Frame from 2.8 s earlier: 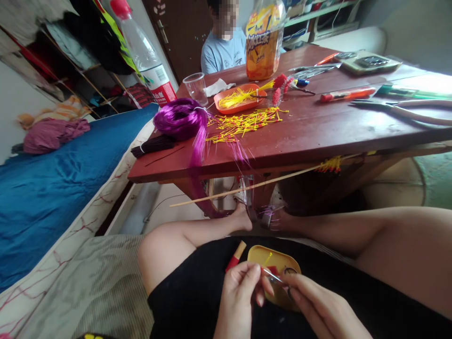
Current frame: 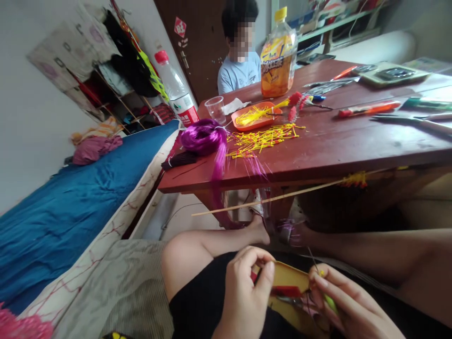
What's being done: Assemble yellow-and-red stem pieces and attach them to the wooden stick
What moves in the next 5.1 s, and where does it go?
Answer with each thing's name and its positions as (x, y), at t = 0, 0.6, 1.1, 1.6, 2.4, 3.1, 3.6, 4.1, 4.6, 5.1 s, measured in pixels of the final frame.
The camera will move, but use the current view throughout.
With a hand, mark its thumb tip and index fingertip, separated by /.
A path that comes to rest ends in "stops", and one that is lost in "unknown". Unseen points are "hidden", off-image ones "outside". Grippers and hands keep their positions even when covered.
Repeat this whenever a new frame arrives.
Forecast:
yellow-and-red stem piece: hidden (355, 262) (342, 272) (334, 314) outside outside outside outside outside outside
red-and-tan wooden block: (254, 276) (258, 263) hidden hidden outside outside outside outside outside outside
green-handled needle tool: hidden (358, 284) (345, 287) (351, 321) outside outside outside outside outside outside
left hand: (267, 261)/(273, 265) (256, 270)/(260, 261) outside/(326, 325) outside outside outside (310, 338)/outside outside outside outside

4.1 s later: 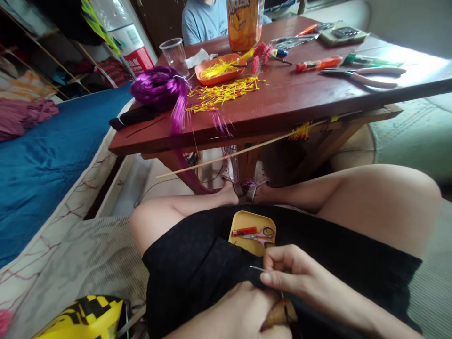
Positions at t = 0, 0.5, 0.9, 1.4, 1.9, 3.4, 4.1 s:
yellow-and-red stem piece: (283, 298) (280, 310) (279, 305) (293, 233) (311, 208) (224, 214) (216, 230)
red-and-tan wooden block: (280, 314) (291, 335) (293, 335) (242, 252) (229, 235) (220, 220) (220, 220)
green-handled needle tool: (260, 269) (258, 273) (257, 265) (287, 229) (322, 187) hidden (253, 231)
left hand: (284, 330)/(285, 338) outside outside (251, 254)/(254, 249) (238, 234)/(239, 230) (214, 216)/(212, 231) (203, 224)/(207, 229)
right hand: (257, 277)/(275, 289) (256, 280)/(273, 293) (255, 271)/(272, 286) (292, 219)/(302, 239) (310, 191)/(318, 210) unknown

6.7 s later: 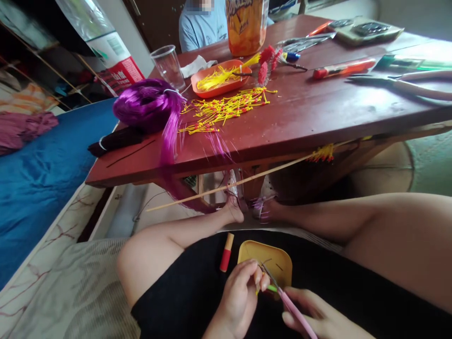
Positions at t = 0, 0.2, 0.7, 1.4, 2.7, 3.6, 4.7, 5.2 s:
yellow-and-red stem piece: (256, 287) (256, 285) (258, 284) (256, 282) (215, 281) (255, 305) hidden (245, 264)
pink-handled scissors: (296, 302) (283, 293) (282, 290) (280, 287) (265, 272) (266, 295) stops
left hand: (259, 262)/(257, 283) (261, 261)/(258, 280) (259, 258)/(254, 277) (260, 257)/(254, 276) (216, 259)/(218, 278) (243, 271)/(259, 297) unknown

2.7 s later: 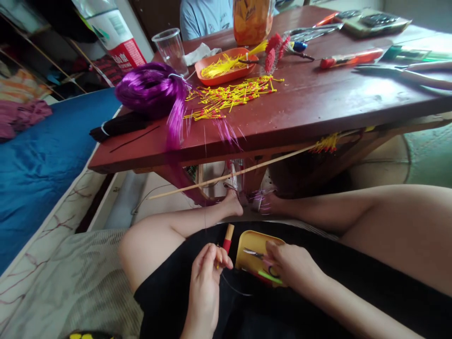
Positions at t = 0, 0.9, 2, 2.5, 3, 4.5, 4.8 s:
yellow-and-red stem piece: (218, 265) (256, 287) hidden (248, 247) (233, 240) (264, 284) (263, 300)
pink-handled scissors: (264, 259) (271, 276) stops
left hand: (218, 245)/(221, 262) (244, 257)/(260, 280) unknown
right hand: (274, 260)/(268, 258) (253, 277)/(258, 280) (270, 265)/(257, 263) (343, 34)/(328, 54) (261, 271)/(251, 275) (267, 284)/(262, 283) (263, 285)/(272, 294)

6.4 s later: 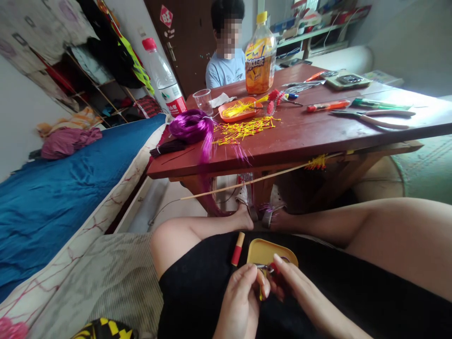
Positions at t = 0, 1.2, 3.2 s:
red lighter: (274, 268) (272, 270) (281, 253)
right hand: (272, 255)/(272, 290) (266, 259)/(271, 284) (285, 266)/(279, 260)

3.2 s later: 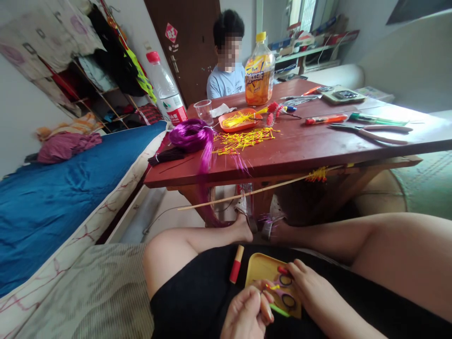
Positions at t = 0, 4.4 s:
red lighter: (284, 270) (246, 306)
right hand: (289, 285)/(282, 278) (210, 242)/(207, 245)

